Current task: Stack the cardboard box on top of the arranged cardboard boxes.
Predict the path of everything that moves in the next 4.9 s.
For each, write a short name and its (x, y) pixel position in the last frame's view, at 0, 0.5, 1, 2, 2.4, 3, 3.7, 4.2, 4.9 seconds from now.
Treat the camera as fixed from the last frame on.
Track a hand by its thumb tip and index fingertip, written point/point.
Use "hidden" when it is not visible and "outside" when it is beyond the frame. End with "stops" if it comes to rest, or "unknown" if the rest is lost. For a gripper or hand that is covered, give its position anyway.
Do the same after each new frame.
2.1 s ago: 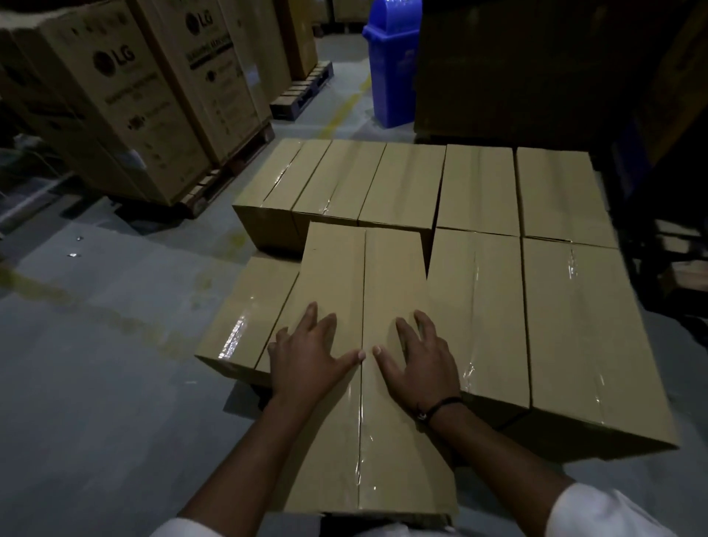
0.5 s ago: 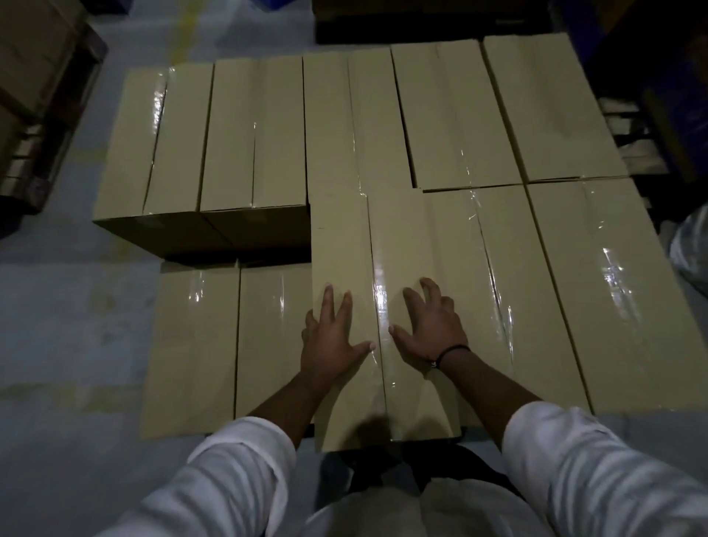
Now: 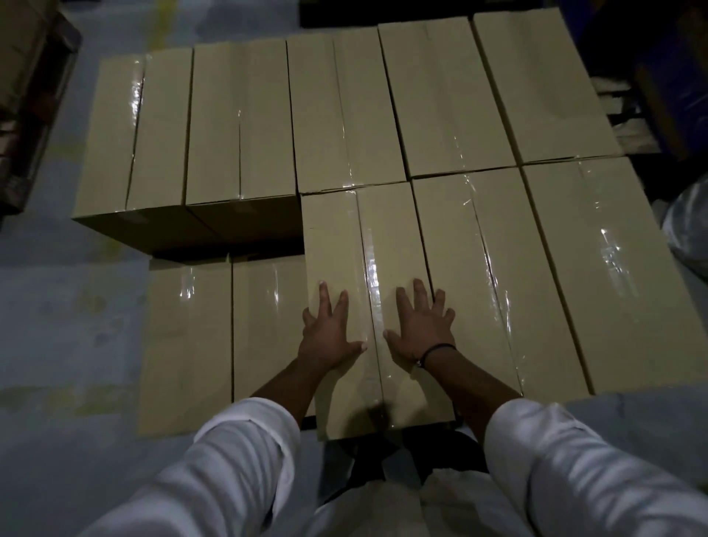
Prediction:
taped brown cardboard box: (372, 299) (376, 288) (365, 271) (355, 245) (355, 242) (355, 250) (352, 242) stops
left hand: (369, 345)/(344, 291) (367, 368)/(353, 308) (374, 434)/(360, 363) (365, 444)/(363, 382) (364, 438)/(362, 376) (371, 450)/(363, 385) (452, 451)/(437, 393) (583, 512)/(584, 452) outside
right hand: (386, 331)/(401, 287) (408, 393)/(421, 333) (437, 427)/(433, 363) (445, 420)/(436, 371) (443, 414)/(436, 365) (452, 419)/(441, 379) (493, 440)/(502, 389) (644, 536)/(681, 494) outside

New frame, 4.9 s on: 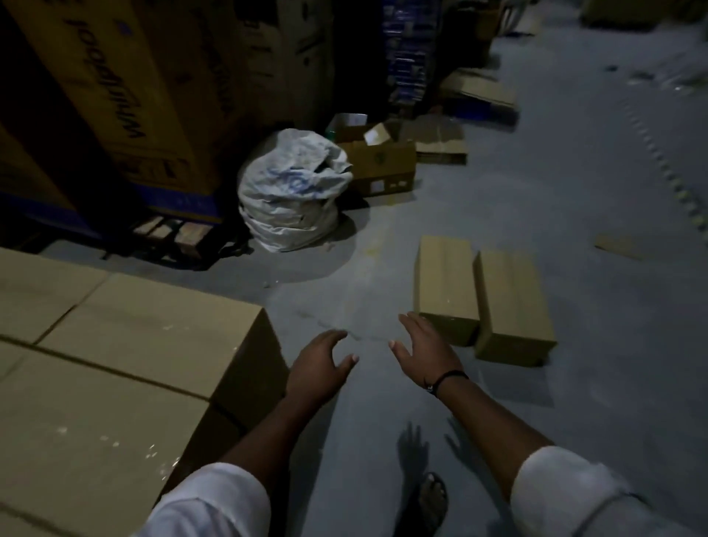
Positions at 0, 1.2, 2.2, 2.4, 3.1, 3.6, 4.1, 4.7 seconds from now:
taped brown cardboard box: (447, 283) (447, 283) (441, 283) (443, 283) (439, 224) (411, 203) (359, 281) outside
left hand: (358, 353)/(344, 331) (452, 233)/(443, 229) (449, 275)/(438, 265) (449, 275)/(440, 264) (451, 203)/(430, 193) (440, 180)/(404, 175) (392, 249)/(343, 259) outside
right hand: (392, 340)/(402, 315) (485, 244)/(491, 236) (454, 276)/(460, 265) (454, 276)/(462, 266) (453, 202)/(459, 196) (439, 180)/(432, 166) (394, 246)/(368, 226) outside

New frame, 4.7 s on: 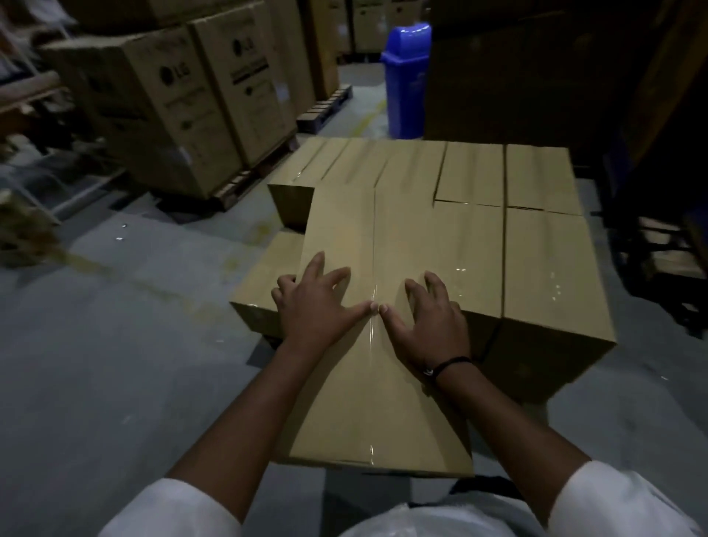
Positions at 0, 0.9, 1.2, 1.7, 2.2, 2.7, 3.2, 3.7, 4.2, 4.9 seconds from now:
taped brown cardboard box: (374, 308) (287, 224) (292, 224) (304, 235) (312, 245) (325, 244) (331, 249) (329, 246) (329, 243) (330, 240)
left hand: (378, 302)/(347, 266) (280, 203)/(263, 191) (282, 204)/(272, 193) (282, 217)/(284, 204) (291, 227)/(293, 215) (306, 223)/(306, 211) (307, 235)/(310, 219) (290, 260)/(300, 234) (273, 274)/(288, 250) (278, 276)/(290, 253)
right hand: (382, 305)/(408, 279) (290, 208)/(304, 199) (292, 206)/(307, 199) (294, 215)/(313, 209) (303, 227)/(322, 220) (319, 225)/(338, 218) (323, 241)/(340, 231) (314, 266)/(334, 255) (315, 283)/(328, 269) (321, 281)/(330, 265)

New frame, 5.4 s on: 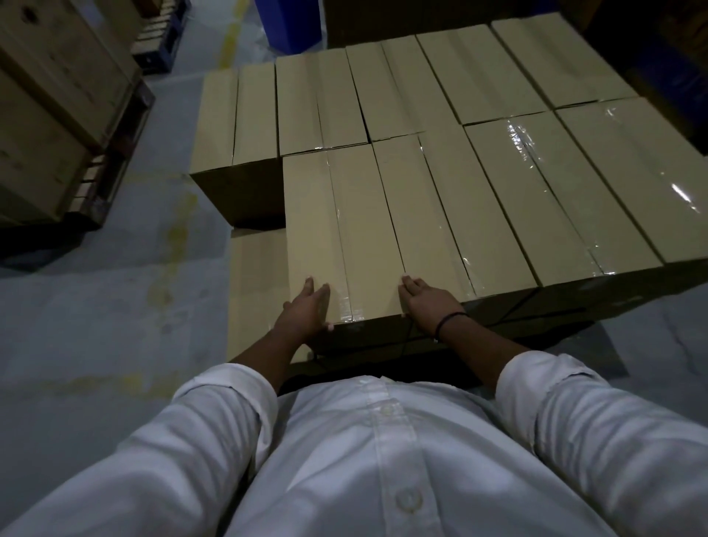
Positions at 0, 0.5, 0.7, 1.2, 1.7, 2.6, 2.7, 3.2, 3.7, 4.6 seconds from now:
left hand: (329, 330)/(323, 285) (334, 331)/(326, 288) (337, 336)/(326, 297) (352, 341)/(340, 301) (388, 338)/(385, 296) (692, 517)/(677, 474) outside outside outside outside
right hand: (411, 309)/(403, 280) (410, 311)/(404, 283) (411, 310)/(403, 282) (425, 316)/(425, 284) (451, 332)/(465, 303) outside outside outside outside outside

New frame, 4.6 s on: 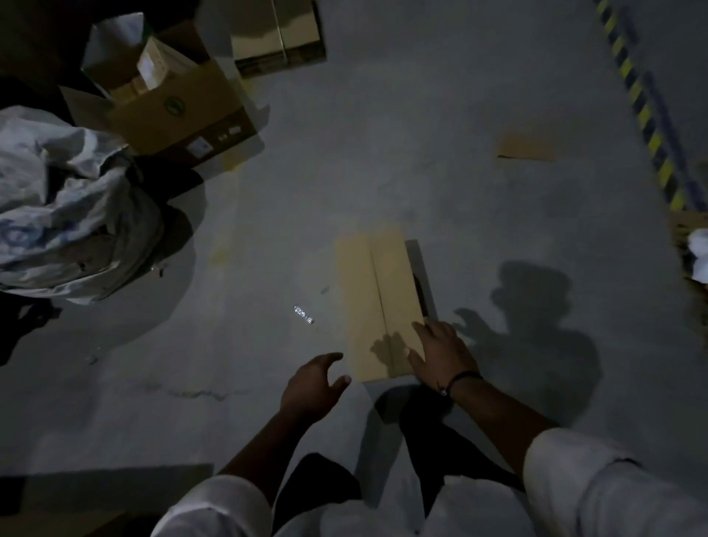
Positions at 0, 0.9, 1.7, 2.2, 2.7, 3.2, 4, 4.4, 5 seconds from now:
taped brown cardboard box: (381, 303) (377, 303) (345, 285) (197, 229) (7, 478) outside hidden hidden hidden
left hand: (349, 375)/(340, 353) (383, 321)/(366, 298) (334, 270)/(316, 265) (157, 232)/(120, 220) outside outside unknown
right hand: (409, 350)/(416, 321) (397, 316)/(400, 289) (343, 280)/(357, 251) (174, 231)/(192, 162) outside outside unknown

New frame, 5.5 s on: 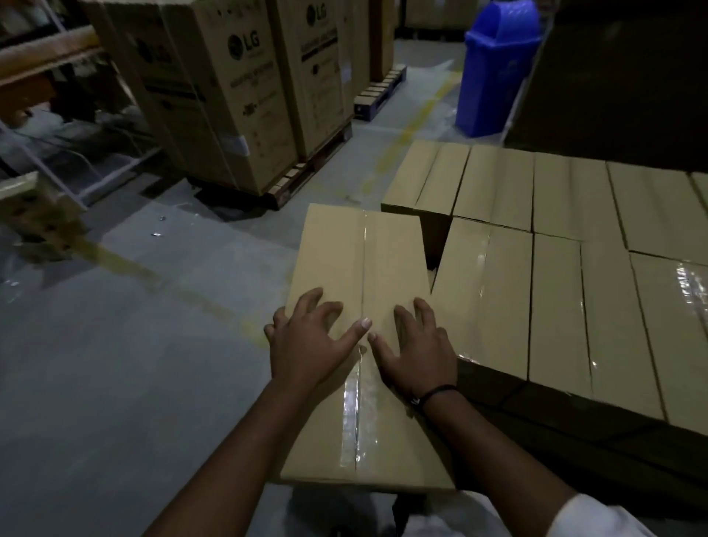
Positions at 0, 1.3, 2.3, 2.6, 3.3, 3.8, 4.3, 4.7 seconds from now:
taped brown cardboard box: (362, 332) (393, 249) (395, 259) stops
left hand: (364, 319)/(340, 306) (387, 250)/(381, 240) (380, 285)/(384, 260) (369, 312)/(373, 278) (338, 319)/(361, 296) stops
right hand: (373, 333)/(398, 304) (403, 255)/(420, 250) (410, 296)/(422, 279) (411, 315)/(422, 294) (417, 343)/(422, 320) stops

